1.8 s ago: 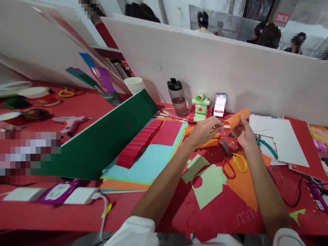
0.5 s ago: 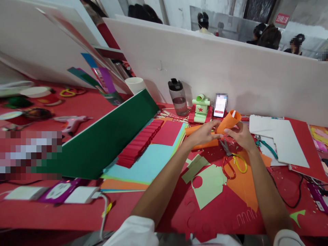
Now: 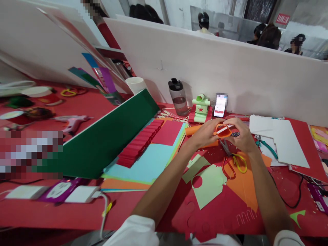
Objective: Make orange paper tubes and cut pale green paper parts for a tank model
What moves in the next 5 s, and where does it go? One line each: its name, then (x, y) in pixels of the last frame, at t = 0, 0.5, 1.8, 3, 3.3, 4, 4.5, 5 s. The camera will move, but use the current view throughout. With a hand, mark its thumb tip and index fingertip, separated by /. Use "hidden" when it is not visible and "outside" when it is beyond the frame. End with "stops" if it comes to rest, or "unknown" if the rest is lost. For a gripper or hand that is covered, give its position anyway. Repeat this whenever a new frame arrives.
orange paper tube: (223, 130) (226, 126) (229, 138) (227, 143) (224, 144) (221, 144) (222, 145) (224, 143)
left hand: (223, 133)/(227, 124) (225, 134)/(227, 119) (221, 146)/(222, 130) (223, 155)/(220, 140) (218, 152)/(217, 141) (219, 152)/(216, 137) (219, 152)/(216, 135) (217, 150)/(217, 138)
right hand: (220, 135)/(221, 126) (218, 133)/(222, 123) (226, 137)/(229, 133) (224, 145)/(227, 134) (224, 146)/(228, 137) (220, 146)/(223, 140) (217, 149)/(220, 143) (227, 144)/(232, 135)

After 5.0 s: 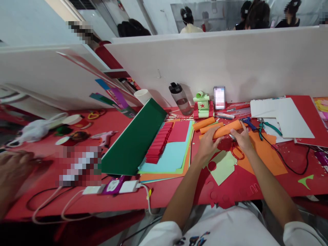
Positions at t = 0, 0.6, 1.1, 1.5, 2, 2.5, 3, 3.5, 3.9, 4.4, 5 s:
orange paper tube: (228, 129) (216, 129) (214, 130) (219, 135) (224, 132) (219, 134) (215, 133) (215, 133) (215, 132) (215, 132) (218, 134)
blue hot glue gun: (248, 122) (248, 122) (248, 122) (248, 122) (248, 122) (248, 122) (248, 122) (249, 116) (249, 112) (246, 118) (242, 123)
left hand: (222, 137)/(220, 126) (215, 128)/(215, 128) (215, 128)/(218, 127) (222, 138)/(222, 128) (219, 139)/(227, 129) (225, 136)/(221, 125) (216, 129)/(217, 129) (217, 131)/(216, 131) (215, 128)/(216, 129) (214, 128)/(213, 126) (217, 130)/(217, 127)
right hand: (229, 129)/(233, 121) (220, 138)/(223, 133) (218, 139)/(218, 130) (228, 128)/(225, 128) (224, 132)/(224, 125) (222, 133)/(220, 127) (249, 125)/(251, 123) (255, 120)/(255, 118) (247, 124)/(252, 118) (243, 125)/(245, 126) (238, 124)/(239, 131)

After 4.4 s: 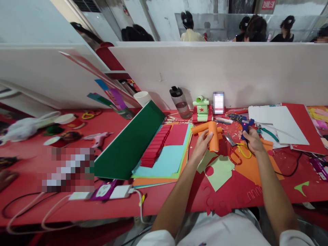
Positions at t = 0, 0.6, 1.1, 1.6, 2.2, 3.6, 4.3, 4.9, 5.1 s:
blue hot glue gun: (244, 124) (241, 128) (239, 128) (237, 132) (238, 130) (236, 136) stops
right hand: (241, 131)/(242, 131) (236, 129)/(237, 136) (234, 129)/(239, 137) (232, 134)/(238, 142) (234, 132)/(238, 140) (231, 140)/(238, 145) (233, 140)/(235, 145) (232, 143)/(234, 145) (233, 140)/(236, 143)

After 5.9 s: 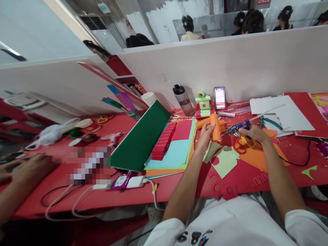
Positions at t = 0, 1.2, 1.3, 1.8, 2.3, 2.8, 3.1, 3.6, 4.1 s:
orange paper tube: (216, 128) (198, 125) (198, 125) (192, 126) (195, 126) (210, 131) (211, 131) stops
orange paper tube: hidden (208, 131) (208, 131) (208, 131) (214, 126) (221, 127) (220, 126) (226, 126) (221, 129)
blue hot glue gun: (240, 126) (249, 119) (247, 120) stops
left hand: (216, 123)/(213, 124) (198, 122)/(195, 121) (198, 122)/(195, 121) (192, 122)/(190, 122) (196, 122)/(193, 122) (212, 128)/(210, 126) (212, 128)/(210, 126) (212, 128)/(210, 126) (214, 129)/(212, 127)
right hand: (236, 130)/(242, 134) (248, 125)/(252, 124) (247, 126)/(251, 123) (217, 135)/(213, 132) (219, 129)/(220, 122) (226, 129)/(223, 123) (227, 128)/(225, 122) (228, 122)/(228, 126) (224, 126)/(225, 125)

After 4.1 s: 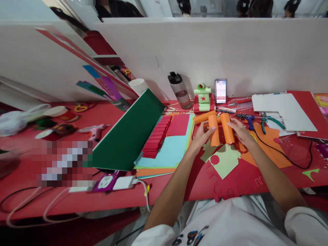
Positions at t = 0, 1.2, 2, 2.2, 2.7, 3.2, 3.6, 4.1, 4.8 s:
orange paper tube: (214, 130) (215, 133) (215, 133) (216, 134) (215, 133) (210, 133) (210, 135) (204, 141) (206, 146)
orange paper tube: (228, 128) (223, 133) (224, 132) (223, 133) (223, 132) (220, 132) (219, 135) (214, 140) (217, 143)
left hand: (215, 126)/(212, 123) (219, 128)/(214, 125) (218, 128)/(216, 125) (220, 130)/(218, 126) (217, 128)/(214, 125) (213, 128)/(207, 120) (214, 129)/(208, 122) (204, 133)/(201, 127) (215, 136)/(216, 132)
right hand: (226, 123)/(226, 121) (223, 127)/(222, 124) (223, 127)/(222, 123) (221, 131)/(221, 124) (223, 127)/(223, 122) (220, 131)/(221, 123) (218, 134)/(219, 125) (215, 140)/(215, 131) (252, 120)/(255, 120)

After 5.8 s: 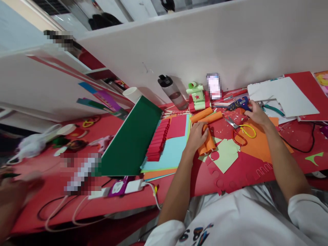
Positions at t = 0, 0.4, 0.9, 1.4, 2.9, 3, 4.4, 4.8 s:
blue hot glue gun: (240, 105) (227, 111) (226, 114) (228, 113) (221, 121) stops
left hand: (207, 128)/(209, 125) (204, 126)/(204, 125) (203, 126)/(202, 128) (201, 123)/(200, 126) stops
right hand: (243, 113)/(243, 106) (225, 114)/(230, 120) (223, 119)/(228, 123) (224, 117)/(228, 122) (217, 123)/(223, 129) (216, 124)/(224, 130) (218, 125)/(222, 129) (216, 124)/(221, 129)

